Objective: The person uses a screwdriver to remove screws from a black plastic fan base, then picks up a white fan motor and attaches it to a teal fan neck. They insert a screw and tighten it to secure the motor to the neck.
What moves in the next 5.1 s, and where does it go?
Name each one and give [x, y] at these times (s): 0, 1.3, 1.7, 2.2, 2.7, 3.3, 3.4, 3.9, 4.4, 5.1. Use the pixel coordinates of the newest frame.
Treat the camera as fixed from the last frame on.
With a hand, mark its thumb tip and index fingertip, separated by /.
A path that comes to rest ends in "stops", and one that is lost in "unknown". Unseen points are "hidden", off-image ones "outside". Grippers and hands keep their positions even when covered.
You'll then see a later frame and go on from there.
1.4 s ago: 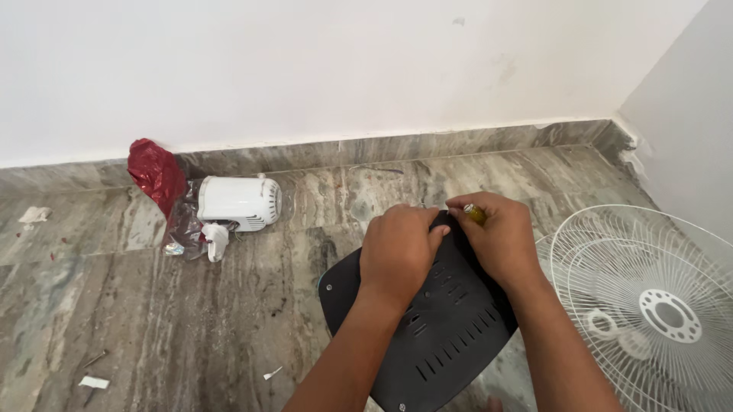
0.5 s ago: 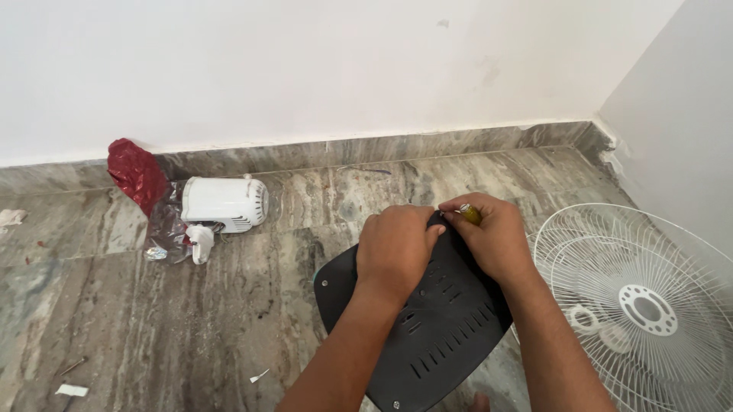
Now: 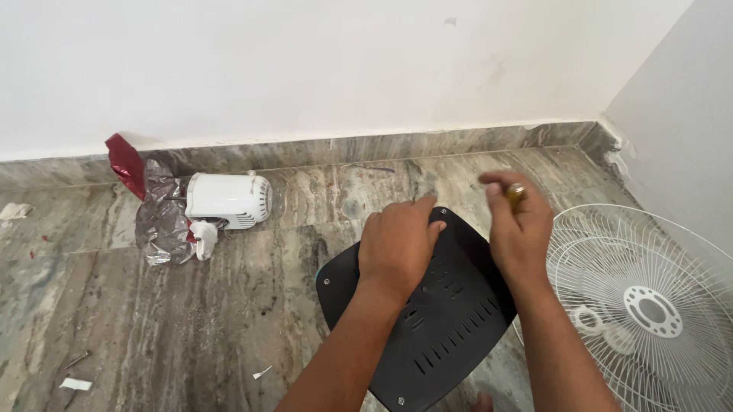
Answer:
yellow screwdriver: [514, 197] [534, 184] [516, 182] [507, 184] [494, 182] [494, 179] [495, 181] [490, 180] [493, 184] [484, 184]
left hand: [442, 224]/[430, 210] [453, 227]/[452, 212] [453, 229]/[453, 215] [454, 231]/[453, 215] [452, 229]/[448, 211] stops
right hand: [493, 184]/[486, 177] [517, 179]/[531, 172] [497, 181]/[510, 173] [490, 184]/[502, 173] [471, 186]/[485, 171] [488, 182]/[523, 143] [503, 182]/[526, 148] [483, 189]/[518, 150] [489, 185]/[524, 160] [482, 189]/[505, 155]

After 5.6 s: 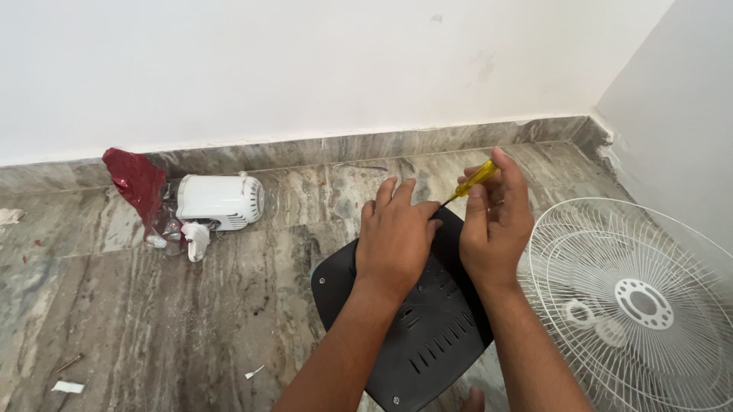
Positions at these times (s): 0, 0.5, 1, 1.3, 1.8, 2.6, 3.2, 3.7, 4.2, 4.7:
right hand: [475, 188]/[494, 152] [472, 191]/[492, 152] [471, 187]/[495, 155] [465, 187]/[503, 163] [475, 189]/[497, 150] [466, 186]/[497, 160] [461, 185]/[495, 157] [470, 190]/[487, 154] [474, 187]/[490, 153] [475, 187]/[497, 158]

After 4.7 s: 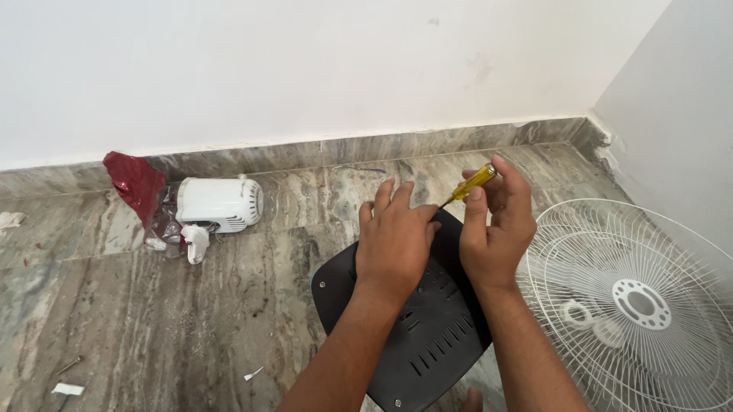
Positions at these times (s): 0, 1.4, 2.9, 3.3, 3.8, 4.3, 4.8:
right hand: [474, 189]/[495, 161] [467, 187]/[495, 166] [468, 186]/[495, 158] [472, 187]/[490, 157] [467, 191]/[487, 150] stops

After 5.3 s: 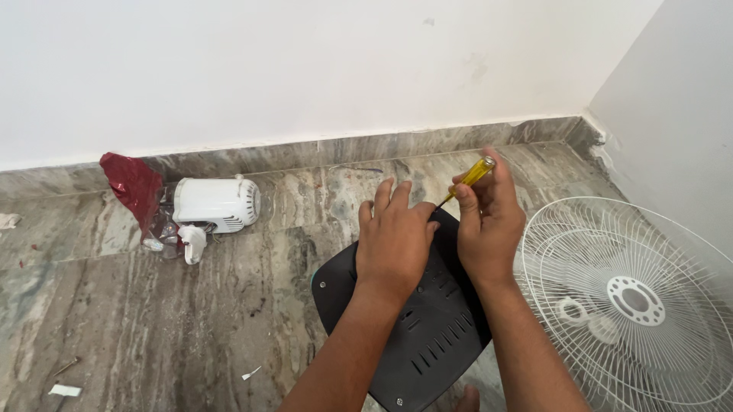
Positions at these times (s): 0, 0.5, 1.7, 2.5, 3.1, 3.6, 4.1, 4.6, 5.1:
yellow screwdriver: [470, 177] [470, 183] [485, 192] [481, 185] stops
right hand: [459, 186]/[484, 154] [454, 188]/[481, 174] [466, 187]/[471, 184] [459, 184]/[467, 186] [465, 189]/[512, 146] [460, 184]/[488, 154] [456, 182]/[490, 153] [471, 187]/[494, 151] [463, 184]/[489, 158]

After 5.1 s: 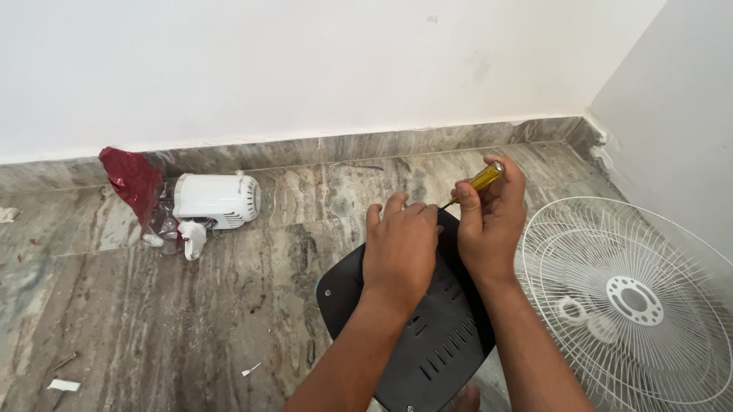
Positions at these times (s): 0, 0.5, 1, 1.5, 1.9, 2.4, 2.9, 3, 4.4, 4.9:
teal fan base with black underside: [415, 312] [423, 310] [418, 325] [407, 326] [373, 308] [355, 306] [369, 312] [379, 292] [346, 294] [334, 299]
yellow screwdriver: [479, 182] [475, 182] [480, 201] [450, 217] [436, 222] [399, 253] hidden hidden [416, 250] [324, 310]
left hand: [438, 228]/[432, 221] [432, 226]/[430, 210] [420, 250]/[411, 220] [383, 276]/[370, 247] [331, 284]/[320, 259] [313, 256]/[298, 239] [340, 266]/[327, 278] [349, 279]/[339, 279] [334, 309]/[308, 260] [239, 352]/[223, 318]
right hand: [461, 183]/[487, 157] [459, 181]/[488, 156] [482, 191]/[503, 163] [453, 204]/[461, 175] [424, 232]/[422, 216] [386, 258]/[388, 269] [376, 249]/[364, 273] [377, 242]/[370, 261] [408, 250]/[398, 250] [313, 312]/[312, 317]

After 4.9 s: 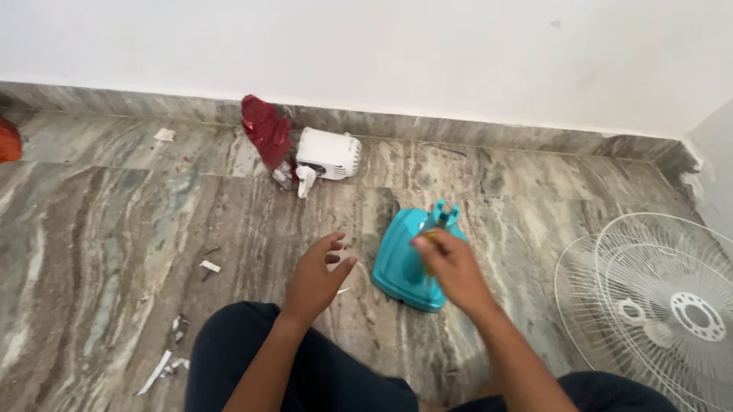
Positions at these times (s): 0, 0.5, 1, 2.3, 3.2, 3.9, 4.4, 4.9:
yellow screwdriver: [431, 243] [322, 279] [316, 275] [316, 275] [316, 275] [316, 275] [316, 275] hidden
white fan motor: [328, 154] [328, 154] [328, 154] [335, 150] [359, 132] [366, 153] [344, 160] [371, 96]
red and silver foil wrapper: [268, 137] [268, 137] [268, 137] [268, 137] [268, 137] [236, 205] [225, 178] [223, 142]
left hand: [353, 261]/[342, 235] [314, 236]/[314, 231] [300, 206]/[299, 204] [321, 173]/[303, 156] [338, 165]/[322, 140] [278, 174]/[241, 182] [261, 150]/[258, 158] [319, 106]/[304, 85]
right hand: [421, 243]/[414, 249] [321, 265]/[323, 261] [325, 259]/[329, 253] [345, 136]/[365, 144] [375, 118]/[394, 118] [386, 136]/[400, 140] [361, 144]/[375, 150] [393, 81]/[424, 62]

